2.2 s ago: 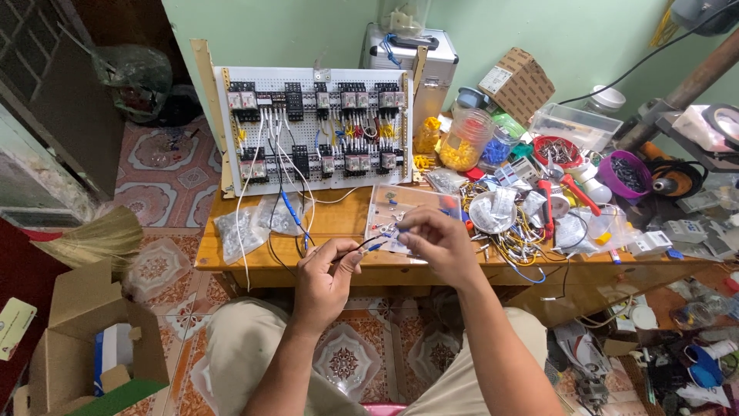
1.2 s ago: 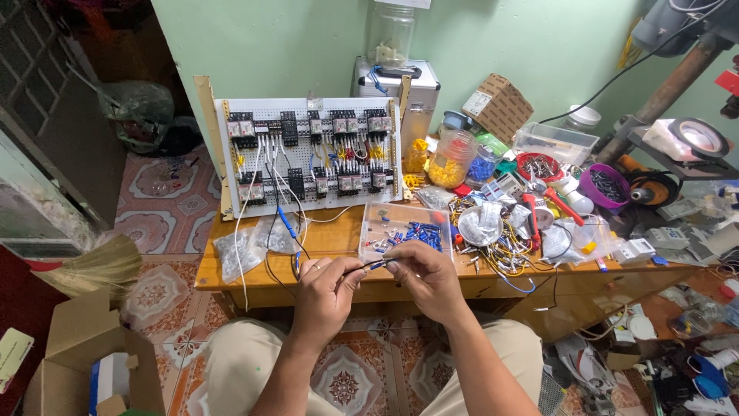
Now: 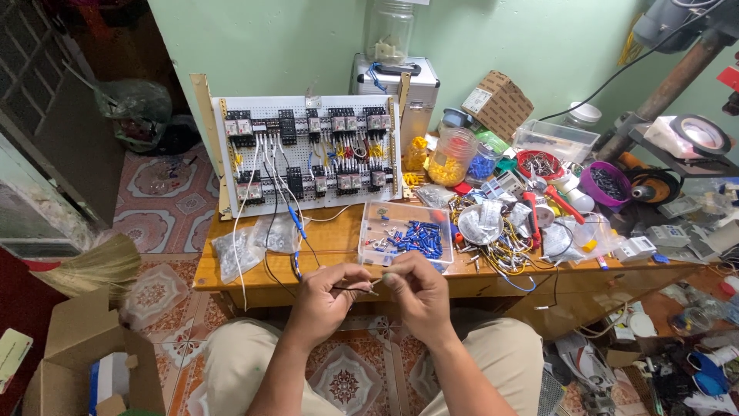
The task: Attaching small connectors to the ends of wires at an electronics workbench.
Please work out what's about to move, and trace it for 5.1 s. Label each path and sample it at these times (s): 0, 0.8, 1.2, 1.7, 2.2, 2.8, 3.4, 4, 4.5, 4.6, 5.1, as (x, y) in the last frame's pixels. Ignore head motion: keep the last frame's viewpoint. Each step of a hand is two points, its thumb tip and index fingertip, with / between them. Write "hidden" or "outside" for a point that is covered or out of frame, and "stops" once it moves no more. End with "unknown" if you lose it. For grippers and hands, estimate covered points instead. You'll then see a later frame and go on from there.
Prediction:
black wire with blue sleeves: (312, 250) (307, 249) (297, 249) (292, 250) (292, 250) (297, 249) (297, 250) (305, 247) (338, 248) (342, 258) (323, 245)
white wire with blue sleeves: (294, 265) (308, 255) (310, 246) (308, 245) (304, 247) (302, 249) (304, 250) (303, 258) (347, 306) (347, 305) (304, 260)
small blue connector: hidden hidden hidden hidden hidden (386, 239) (375, 263) (367, 271) hidden hidden hidden
left hand: (358, 287)/(370, 277) (347, 266)/(351, 273) (338, 263)/(342, 266) (335, 265)/(339, 266) (335, 264)/(341, 267) (353, 269)/(355, 264) (360, 272)/(361, 270) (363, 277)/(362, 270) (328, 263)/(334, 251) (342, 268)/(344, 246) (367, 278)/(370, 274)
right hand: (386, 275)/(386, 277) (368, 268)/(367, 265) (397, 206)/(394, 203) (384, 219)/(384, 217) (389, 211)/(387, 213) (392, 243)/(381, 237) (383, 266)/(375, 259) (376, 273)/(371, 264) (391, 268)/(391, 265) (384, 270)/(382, 267) (376, 265)/(376, 254)

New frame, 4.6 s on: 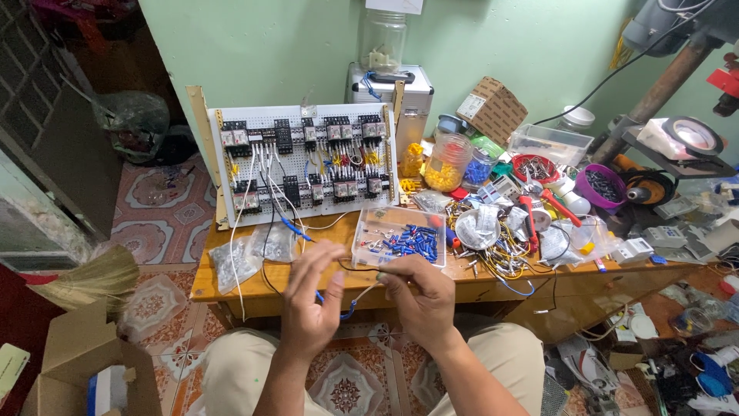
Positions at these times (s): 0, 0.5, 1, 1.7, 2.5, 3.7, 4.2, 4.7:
black wire with blue sleeves: (342, 265) (323, 252) (307, 244) (308, 243) (304, 247) (310, 258) (315, 256) (318, 258)
white wire with blue sleeves: (348, 312) (303, 267) (343, 307) (342, 306) (339, 309) (288, 295) (288, 294) (298, 285)
small blue connector: hidden hidden hidden hidden (395, 224) (395, 277) (389, 292) (386, 299)
left hand: (342, 274)/(344, 253) (366, 284)/(370, 280) (337, 250)/(344, 252) (347, 245)/(352, 249) (347, 249)/(352, 248) (370, 285)/(373, 283) (374, 295)/(374, 292) (378, 306)/(380, 297)
right hand: (383, 276)/(382, 273) (375, 271)/(375, 260) (381, 216)/(377, 211) (370, 230)/(364, 223) (399, 226)/(396, 210) (401, 280)/(396, 274) (395, 296)/(391, 289) (394, 301)/(393, 290)

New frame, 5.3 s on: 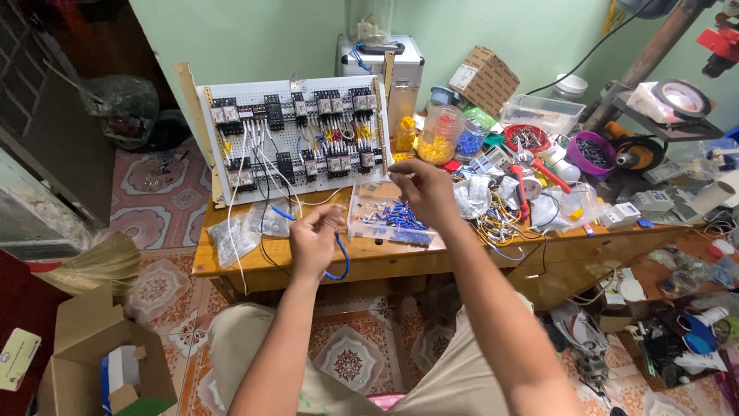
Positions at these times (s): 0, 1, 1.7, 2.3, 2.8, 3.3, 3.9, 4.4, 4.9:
black wire with blue sleeves: (291, 217) (293, 212) (303, 206) stops
small blue connector: hidden hidden (395, 196) (364, 192) (359, 197) (355, 199) (351, 202) (352, 203) hidden
left hand: (338, 210)/(344, 208) (342, 199)/(344, 195) (353, 204)/(356, 201) (354, 203)/(358, 200) (355, 203)/(359, 201) (354, 205)/(358, 209) (354, 203)/(357, 206) stops
right hand: (396, 178)/(390, 169) (397, 209)/(396, 203) (399, 196)/(397, 180) (371, 194)/(367, 181) (366, 194)/(357, 187) (361, 199)/(352, 193) (385, 192)/(385, 180) (384, 194)/(387, 172) (376, 199)/(379, 178)

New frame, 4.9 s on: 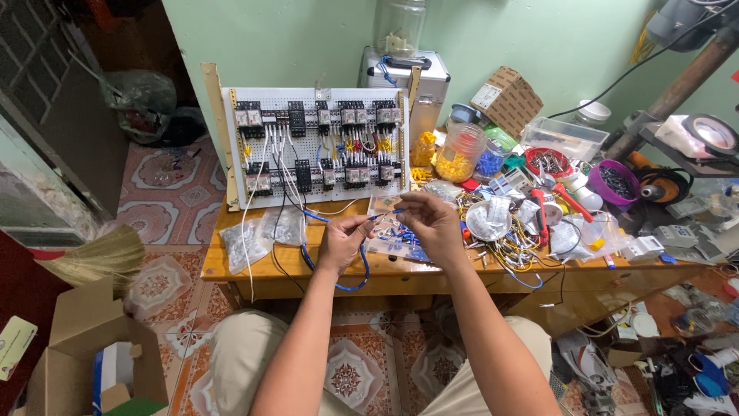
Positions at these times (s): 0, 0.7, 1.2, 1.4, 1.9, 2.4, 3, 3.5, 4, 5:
black wire with blue sleeves: (320, 218) (321, 218) (323, 218) (326, 216) (332, 221) (317, 230) (328, 237) (327, 241) (317, 240) (317, 238)
white wire with blue sleeves: (345, 289) (344, 288) (345, 290) (344, 290) (342, 298) (348, 304) (355, 309) (309, 264) (306, 265) (308, 272)
small blue connector: (398, 211) (377, 218) (376, 222) (375, 222) (365, 235) hidden hidden hidden hidden hidden
left hand: (375, 218)/(377, 218) (376, 222)/(378, 220) (376, 221)/(378, 221) (378, 224)/(380, 224) (370, 238)/(371, 229) (356, 250)/(360, 245) (374, 266)/(378, 259) (371, 259)/(376, 262) (351, 239)/(361, 247) (355, 237)/(363, 247)
right hand: (397, 216)/(401, 194) (388, 217)/(388, 203) (380, 216)/(378, 213) (380, 216)/(380, 212) (374, 230)/(370, 223) (397, 249)/(395, 247) (397, 263)/(398, 266) (384, 263)/(385, 242) (428, 222)/(426, 213) (438, 208)/(427, 201)

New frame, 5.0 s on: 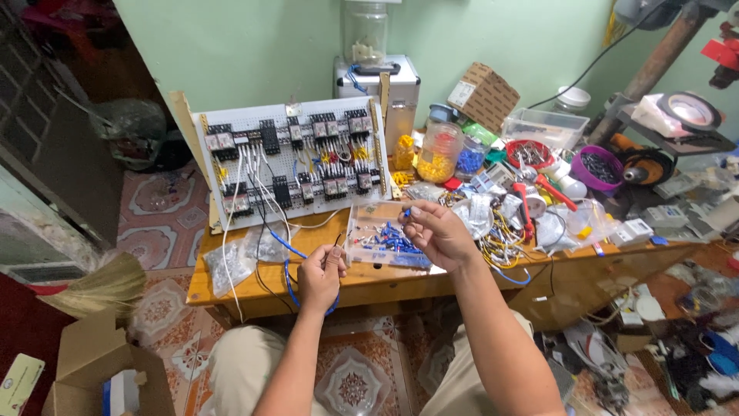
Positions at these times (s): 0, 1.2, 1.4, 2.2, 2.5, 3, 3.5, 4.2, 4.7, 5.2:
black wire with blue sleeves: (297, 252) (289, 227) (287, 227) (289, 227) (294, 224) stops
white wire with blue sleeves: (290, 287) (321, 276) (320, 277) (315, 278) (315, 274) (315, 274) (318, 278) (281, 267) stops
small blue connector: (406, 213) (372, 189) (372, 187) (362, 210) (348, 207) hidden hidden hidden hidden hidden
left hand: (334, 247)/(344, 256) (351, 197)/(358, 213) (349, 198)/(357, 211) (358, 213)/(359, 224) (352, 211)/(360, 206) (346, 208)/(352, 207) (352, 213)/(357, 215) (357, 219)/(362, 221) stops
right hand: (412, 212)/(401, 206) (380, 186)/(375, 180) (380, 186)/(373, 180) (368, 209)/(364, 202) (391, 199)/(388, 189) (390, 237)/(389, 233) (391, 202)/(384, 196) (384, 198)/(378, 193) stops

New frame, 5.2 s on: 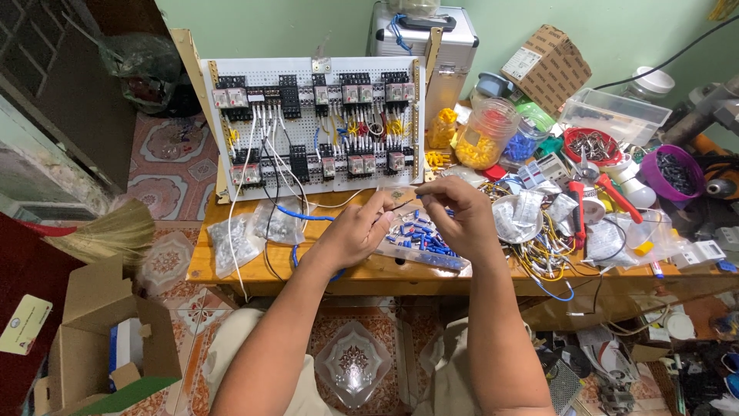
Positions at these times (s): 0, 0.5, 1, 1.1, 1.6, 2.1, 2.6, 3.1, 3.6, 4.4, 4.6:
black wire with blue sleeves: (316, 218) (316, 219) (318, 218) (318, 218) (319, 219) (322, 214) (319, 208) (366, 180) (311, 213) (295, 222) (295, 223)
white wire with blue sleeves: (296, 259) (295, 259) (296, 257) (296, 257) (296, 258) (298, 256) (326, 260) (360, 265) (357, 282) (338, 282) (338, 282)
small blue connector: (420, 196) (416, 199) (417, 198) (416, 198) (411, 204) (396, 205) hidden hidden hidden hidden hidden
left hand: (389, 216)/(390, 216) (388, 217)/(390, 217) (390, 216)/(391, 216) (391, 216)/(392, 216) (390, 216)/(390, 218) (395, 211)/(403, 203) (383, 210)/(388, 206) (290, 152)/(287, 147) (403, 224)/(407, 214) (370, 194)/(371, 193) (372, 194)/(372, 194)
right hand: (426, 198)/(418, 188) (421, 200)/(413, 194) (421, 200)/(417, 192) (421, 200)/(416, 193) (414, 208)/(410, 198) (402, 200)/(399, 191) (440, 192)/(433, 199) (492, 207)/(482, 207) (408, 205)/(411, 207) (428, 214)/(423, 216) (426, 220)/(424, 220)

